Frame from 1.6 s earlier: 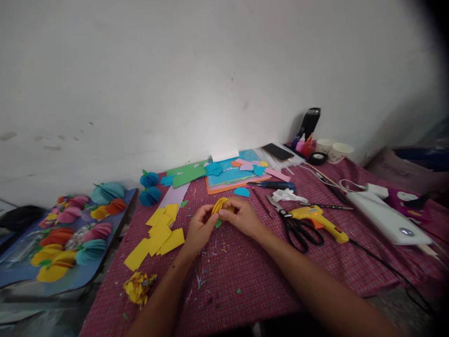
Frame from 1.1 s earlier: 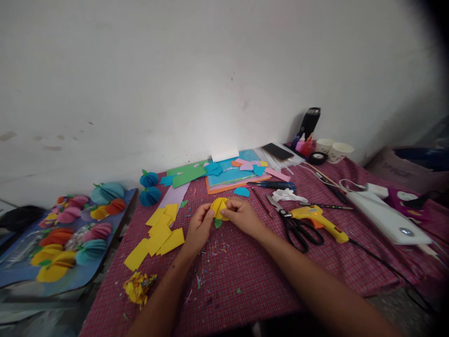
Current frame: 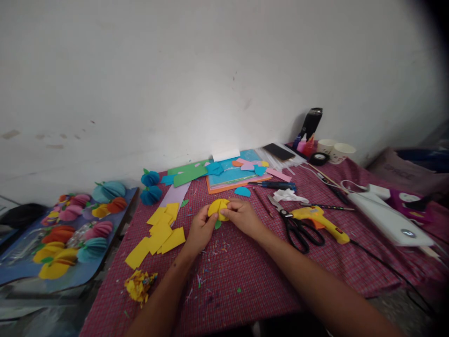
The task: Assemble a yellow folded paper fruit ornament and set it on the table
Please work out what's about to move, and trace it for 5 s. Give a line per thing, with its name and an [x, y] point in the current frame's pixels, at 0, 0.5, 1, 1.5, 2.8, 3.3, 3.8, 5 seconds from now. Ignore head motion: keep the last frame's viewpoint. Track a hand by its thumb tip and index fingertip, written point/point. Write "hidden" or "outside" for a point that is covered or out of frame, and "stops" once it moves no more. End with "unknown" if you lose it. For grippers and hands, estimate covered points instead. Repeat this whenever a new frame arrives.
right hand: [222, 210]/[229, 218] [226, 211]/[231, 217] [224, 212]/[228, 212] [222, 211]/[224, 215] [225, 207]/[221, 209] [229, 210]/[221, 204] [230, 211]/[222, 202] [224, 211]/[225, 216]

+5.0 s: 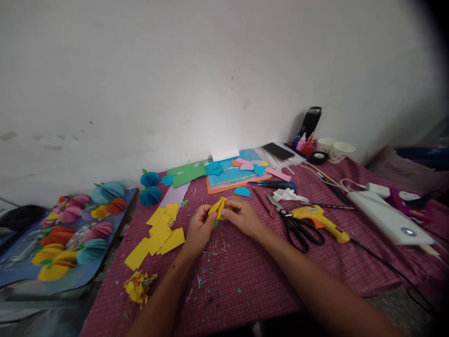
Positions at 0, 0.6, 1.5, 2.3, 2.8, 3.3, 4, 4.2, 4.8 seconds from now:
right hand: [223, 211]/[224, 216] [222, 209]/[228, 216] [223, 210]/[230, 216] [222, 210]/[223, 213] [223, 209]/[221, 213] [223, 211]/[222, 211] [225, 212]/[223, 203] [227, 209]/[228, 202] [221, 209]/[222, 213]

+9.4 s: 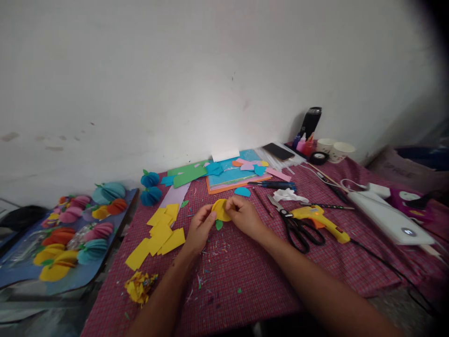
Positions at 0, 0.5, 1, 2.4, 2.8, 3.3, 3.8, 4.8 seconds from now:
left hand: [216, 213]/[218, 206] [220, 216]/[220, 209] [223, 220]/[219, 206] [219, 216]/[216, 208] [218, 215]/[216, 206] [217, 214]/[214, 204] [218, 215]/[216, 203] [211, 208]/[214, 203]
right hand: [229, 209]/[229, 211] [221, 210]/[223, 215] [222, 209]/[228, 215] [221, 212]/[225, 218] [221, 211]/[222, 218] [223, 207]/[224, 213] [225, 210]/[221, 208] [227, 208]/[228, 206]

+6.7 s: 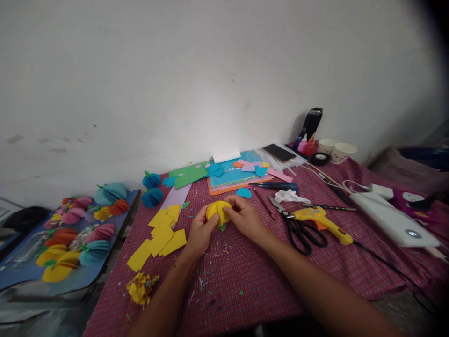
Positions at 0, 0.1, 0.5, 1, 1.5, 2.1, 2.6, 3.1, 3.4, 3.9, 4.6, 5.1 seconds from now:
left hand: [218, 214]/[217, 204] [219, 215]/[217, 205] [219, 215]/[215, 203] [216, 213]/[215, 204] [219, 217]/[215, 205] [220, 220]/[218, 205] [221, 220]/[218, 203] [221, 218]/[216, 201] [218, 215]/[217, 204] [221, 217]/[219, 208] [226, 222]/[220, 205] [216, 211]/[218, 206]
right hand: [227, 208]/[225, 206] [227, 209]/[225, 206] [223, 211]/[225, 219] [224, 212]/[232, 218] [223, 213]/[228, 210] [224, 212]/[225, 217] [224, 217]/[225, 216] [226, 209]/[225, 212] [229, 209]/[228, 201] [222, 213]/[226, 213] [223, 210]/[235, 215] [223, 210]/[228, 219]

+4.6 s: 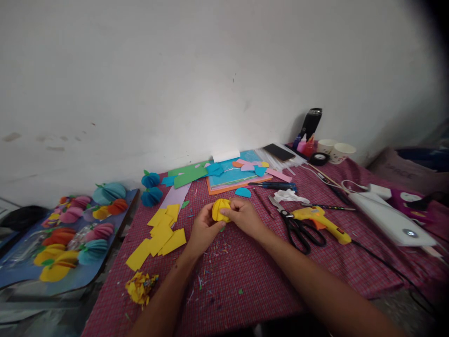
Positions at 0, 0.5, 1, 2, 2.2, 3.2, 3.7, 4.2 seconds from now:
left hand: [225, 221]/[220, 205] [215, 211]/[218, 205] [221, 216]/[221, 207] [219, 214]/[218, 207] [219, 215]/[218, 206] [221, 216]/[220, 207] [220, 216]/[218, 203] [214, 211]/[218, 205]
right hand: [223, 209]/[235, 215] [223, 209]/[227, 218] [223, 207]/[233, 216] [225, 212]/[231, 217] [225, 209]/[228, 208] [224, 213]/[226, 215] [226, 208]/[226, 213] [228, 205]/[229, 203]

